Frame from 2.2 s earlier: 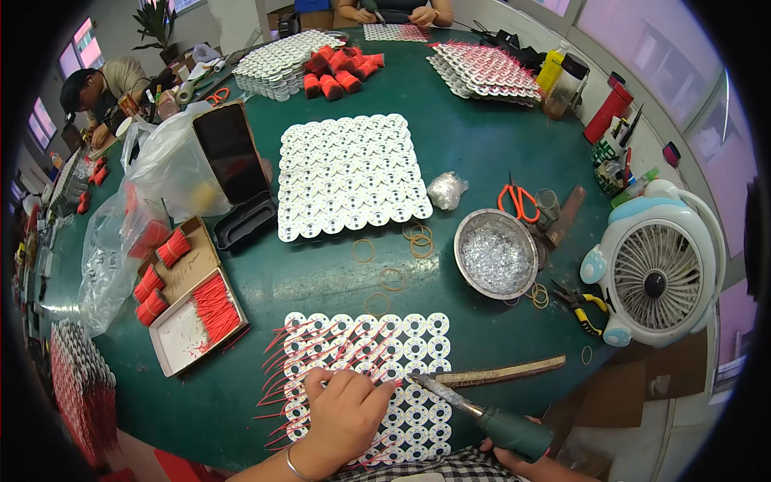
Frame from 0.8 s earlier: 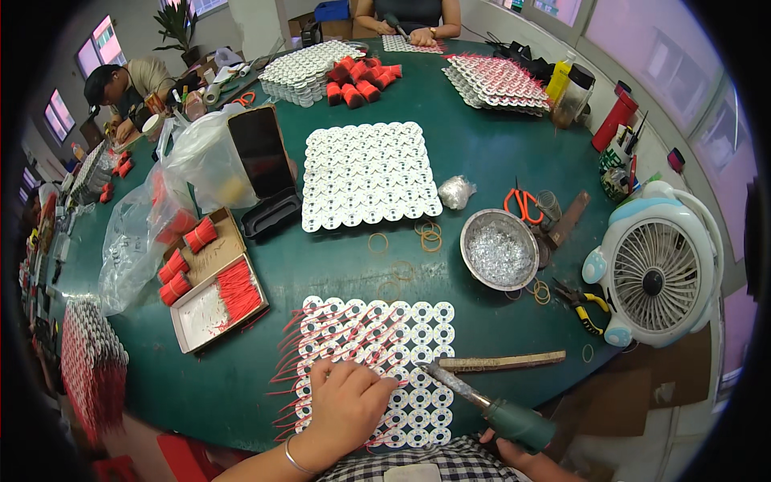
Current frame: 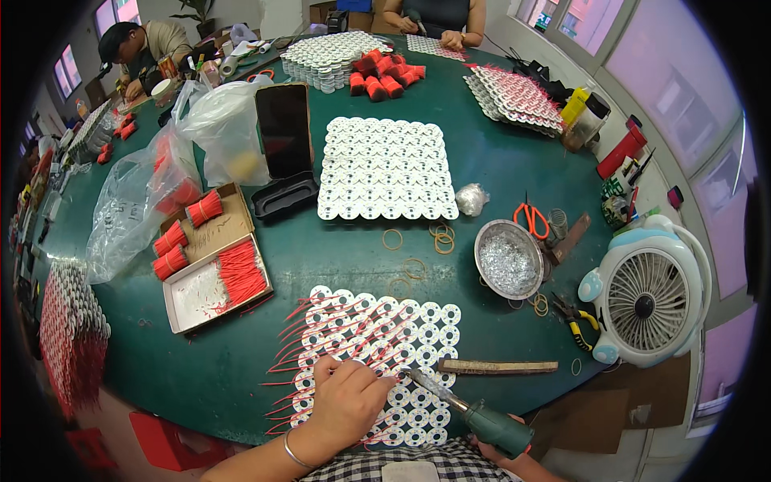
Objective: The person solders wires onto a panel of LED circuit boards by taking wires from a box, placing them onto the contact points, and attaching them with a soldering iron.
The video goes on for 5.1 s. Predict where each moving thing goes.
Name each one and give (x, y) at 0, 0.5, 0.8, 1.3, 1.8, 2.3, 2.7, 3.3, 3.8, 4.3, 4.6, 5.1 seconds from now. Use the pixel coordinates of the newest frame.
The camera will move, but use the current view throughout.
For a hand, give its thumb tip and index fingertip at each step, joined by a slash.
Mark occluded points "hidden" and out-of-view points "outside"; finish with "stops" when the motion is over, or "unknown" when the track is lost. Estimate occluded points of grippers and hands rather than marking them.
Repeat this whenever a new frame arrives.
green soldering gun: (484, 421) (491, 423) (489, 426) (483, 428) (502, 428) (478, 433) (478, 436) (482, 437) (482, 440) (518, 423) (526, 393) (528, 386)
bunch of red wires: (394, 380) (393, 380) (397, 382) (398, 383) (396, 386) (389, 395) (388, 397) (395, 400) (395, 399) (376, 412) hidden hidden
left hand: (383, 390)/(391, 385) (382, 389)/(392, 385) (390, 390)/(395, 388) (390, 393)/(394, 390) (389, 396)/(396, 393) (379, 409)/(387, 403) (380, 407)/(386, 403) (386, 413)/(393, 407) (389, 411)/(394, 405) (361, 426)/(370, 421) (222, 331)/(222, 320) (243, 265)/(244, 253)
right hand: (474, 442)/(472, 430) (475, 441)/(475, 432) (477, 446)/(477, 438) (475, 447)/(475, 436) (481, 446)/(482, 426) (470, 453)/(471, 440) (466, 455)/(470, 438) (473, 452)/(474, 438) (465, 459)/(473, 442) (508, 448)/(495, 413) (522, 421)/(516, 393) (524, 415)/(518, 387)

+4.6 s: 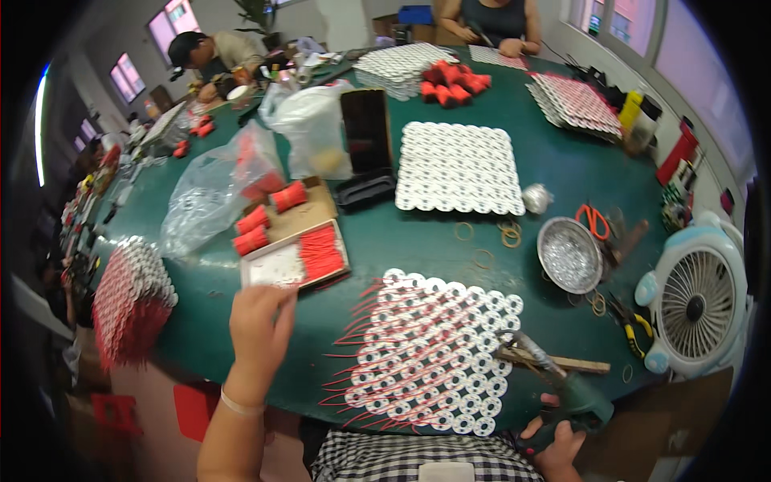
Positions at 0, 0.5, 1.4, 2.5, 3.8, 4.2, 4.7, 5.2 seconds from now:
green soldering gun: (573, 393) (576, 384) (569, 381) (591, 359) (569, 361) (559, 360) (550, 364) (565, 367)
bunch of red wires: hidden hidden (322, 231) (451, 336) (480, 312) (480, 314) stops
left hand: (288, 304)/(291, 292) (314, 251)/(316, 240) (314, 246)/(315, 243) (447, 350)/(453, 339) (468, 320)/(474, 315) (469, 321)/(474, 316) (464, 320)/(474, 315) (468, 327)/(477, 320)
right hand: (565, 420)/(564, 392) (568, 413)/(566, 386) (559, 406)/(544, 389) (591, 385)/(578, 357) (562, 384)/(559, 371) (553, 379)/(554, 363) (543, 389)/(550, 369) (555, 388)/(559, 370)

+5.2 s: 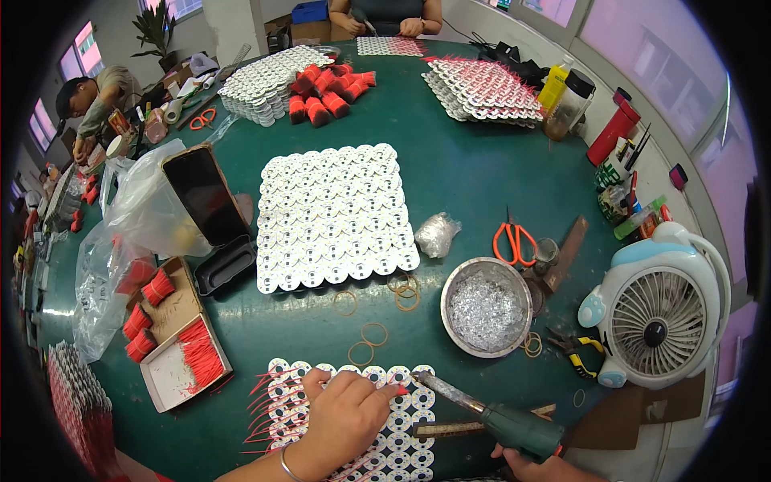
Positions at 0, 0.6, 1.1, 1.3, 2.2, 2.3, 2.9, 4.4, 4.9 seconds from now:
green soldering gun: (506, 423) (495, 430) (492, 421) (489, 421) (522, 425) (518, 431) (492, 438) (497, 443) (511, 456)
bunch of red wires: (399, 390) (399, 389) (400, 390) (401, 390) (374, 409) (393, 406) (398, 403) (402, 407) (397, 424)
left hand: (385, 400)/(392, 395) (388, 399)/(393, 392) (385, 402)/(393, 394) (385, 401)/(394, 394) (356, 415)/(363, 401) (371, 413)/(380, 404) (384, 414)/(390, 406) (386, 417)/(394, 409) (376, 426)/(384, 422)
right hand: (496, 446)/(500, 426) (495, 448)/(499, 431) (488, 446)/(491, 430) (488, 446)/(491, 429) (514, 452)/(513, 419) (510, 452)/(512, 422) (483, 464)/(504, 432) (491, 465)/(495, 445) (491, 478)/(488, 466)

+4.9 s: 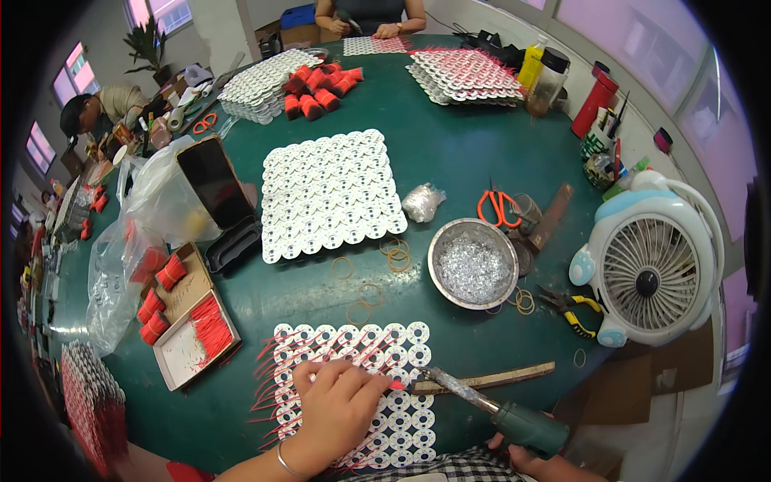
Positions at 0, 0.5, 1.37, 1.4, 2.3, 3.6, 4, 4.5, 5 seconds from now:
green soldering gun: (514, 421) (484, 440) (485, 444) (488, 446) (471, 449) (473, 396) (492, 398) (488, 445) (486, 437)
bunch of red wires: (396, 386) (395, 386) (398, 383) (397, 384) (401, 385) (384, 391) (389, 414) (399, 402) (400, 400)
left hand: (376, 389)/(383, 383) (383, 392)/(385, 389) (381, 389)/(387, 385) (381, 389)/(387, 385) (388, 392)/(393, 384) (370, 398)/(375, 390) (378, 421)/(380, 416) (386, 410)/(389, 405) (388, 409)/(390, 402)
right hand: (496, 444)/(492, 432) (470, 461)/(471, 444) (473, 451)/(467, 443) (475, 453)/(469, 446) (455, 471)/(460, 453) (458, 432)/(456, 395) (475, 435)/(453, 406) (485, 463)/(479, 443) (481, 457)/(479, 451)

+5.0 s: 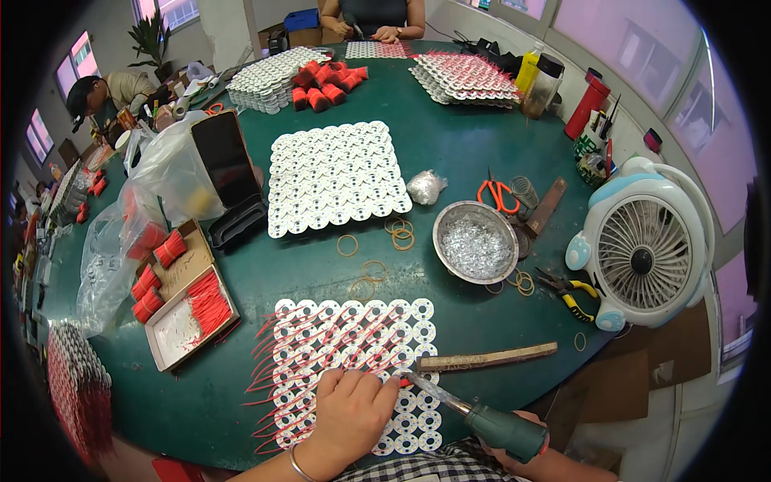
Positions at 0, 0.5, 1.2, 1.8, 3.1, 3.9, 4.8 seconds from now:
green soldering gun: (489, 424) (525, 416) (502, 426) (496, 425) (496, 436) (511, 436) (522, 433)
bunch of red wires: (402, 382) (399, 392) (405, 390) (406, 390) (400, 405) (407, 424) (405, 411)
left hand: (390, 392)/(392, 385) (384, 397)/(389, 391) (390, 403)/(398, 395) (391, 401)/(399, 395) (387, 416)/(391, 408) (389, 435)/(394, 428) (392, 421)/(396, 415)
right hand: (485, 445)/(483, 439) (521, 435)/(506, 415) (495, 443)/(485, 434) (493, 445)/(482, 429) (491, 452)/(487, 444) (513, 449)/(502, 440) (510, 451)/(498, 440)

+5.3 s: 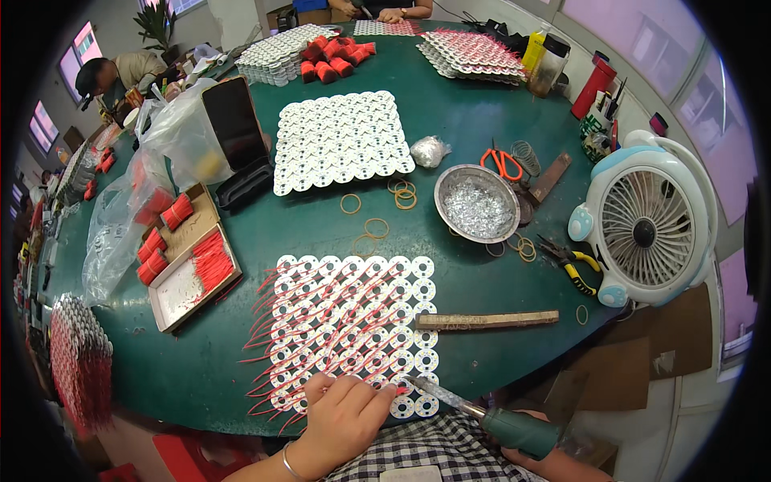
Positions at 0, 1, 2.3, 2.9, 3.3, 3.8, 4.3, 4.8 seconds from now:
green soldering gun: (505, 425) (528, 426) (498, 433) (515, 430) (504, 434) (502, 435) (527, 420) (527, 429)
bunch of red wires: (399, 390) (368, 392) (404, 393) (393, 409) (398, 408) (399, 408) (397, 408) (401, 417)
left hand: (384, 401)/(389, 392) (352, 403)/(361, 393) (393, 405)/(398, 401) (376, 415)/(384, 410) (387, 420)/(395, 413) (386, 421)/(394, 413) stops
right hand: (502, 439)/(493, 432) (509, 441)/(510, 425) (500, 440)/(491, 435) (507, 445)/(500, 434) (511, 441)/(501, 434) (510, 451)/(498, 441) (513, 447)/(506, 435) (515, 452)/(509, 437)

